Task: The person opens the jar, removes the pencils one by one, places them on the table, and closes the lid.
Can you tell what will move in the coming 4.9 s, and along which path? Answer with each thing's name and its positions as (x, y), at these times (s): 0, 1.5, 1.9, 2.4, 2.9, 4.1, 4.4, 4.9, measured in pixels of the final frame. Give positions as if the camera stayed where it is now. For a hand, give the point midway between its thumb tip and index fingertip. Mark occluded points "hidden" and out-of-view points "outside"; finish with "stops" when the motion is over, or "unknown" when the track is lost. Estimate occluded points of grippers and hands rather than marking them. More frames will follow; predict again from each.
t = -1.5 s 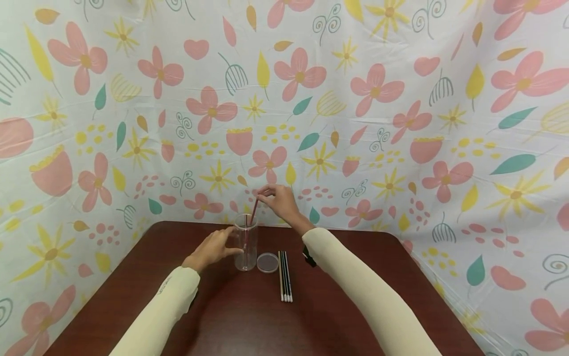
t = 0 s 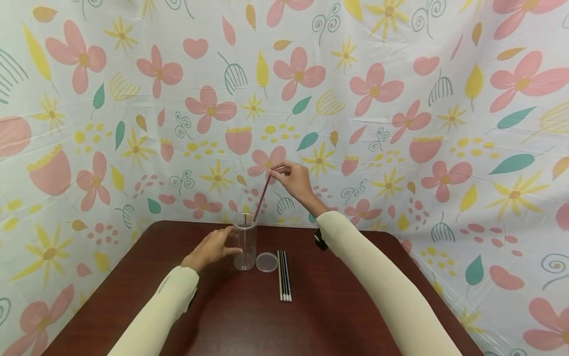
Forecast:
pink patterned pencil: (261, 199) (296, 243) (295, 255) (294, 265) (291, 274) stops
right hand: (280, 170) (309, 211) (308, 224) (305, 235) (299, 246) (296, 251) (298, 244) (297, 230)

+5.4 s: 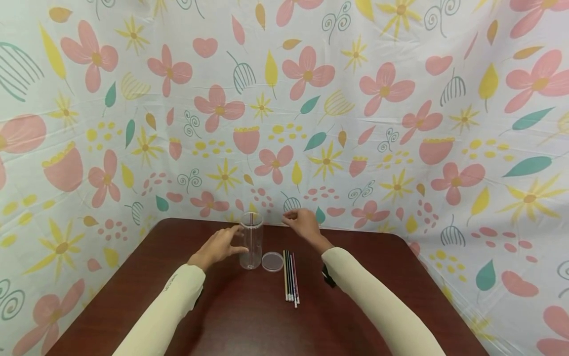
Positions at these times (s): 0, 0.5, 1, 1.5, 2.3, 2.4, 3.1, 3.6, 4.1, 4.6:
red striped pencil: (252, 240) (252, 240) (252, 240) (252, 240) (251, 240) (251, 240) (252, 236) (258, 222) (266, 211) (274, 202)
right hand: (291, 218) (277, 212) (266, 212) (262, 214) (259, 217) (259, 217) (261, 211) (273, 196) (288, 183) (301, 175)

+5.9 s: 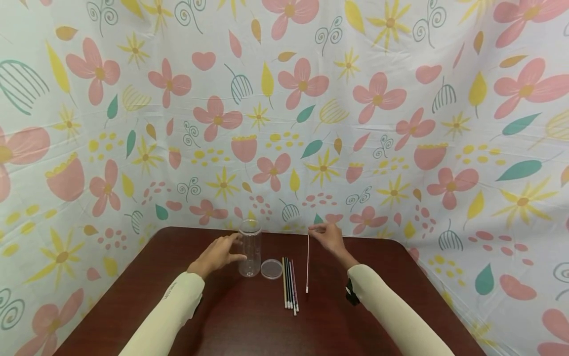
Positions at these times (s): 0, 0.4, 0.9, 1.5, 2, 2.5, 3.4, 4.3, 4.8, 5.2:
red striped pencil: (308, 262) (303, 275) (298, 281) stops
clear round plastic lid: (271, 269) (271, 269) (271, 269) (271, 269) (271, 269) (271, 269) (272, 269) (280, 220) (260, 219) (254, 224)
right hand: (318, 230) (312, 243) (305, 252) (302, 258) (301, 259) (297, 255) (281, 270) (286, 221) (265, 221) (259, 225)

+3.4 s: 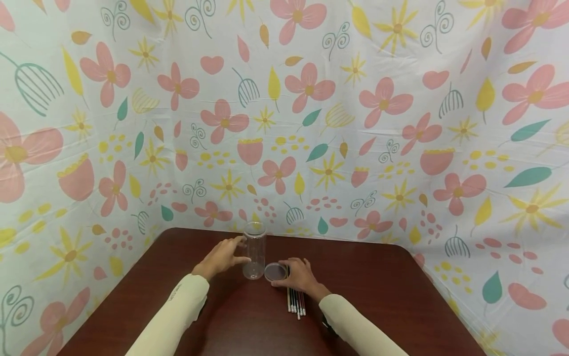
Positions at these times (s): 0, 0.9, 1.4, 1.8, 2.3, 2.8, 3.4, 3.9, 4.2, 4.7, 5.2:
clear round plastic lid: (276, 272) (285, 222) (265, 222) (259, 227) stops
right hand: (285, 273) (291, 224) (270, 223) (264, 227) stops

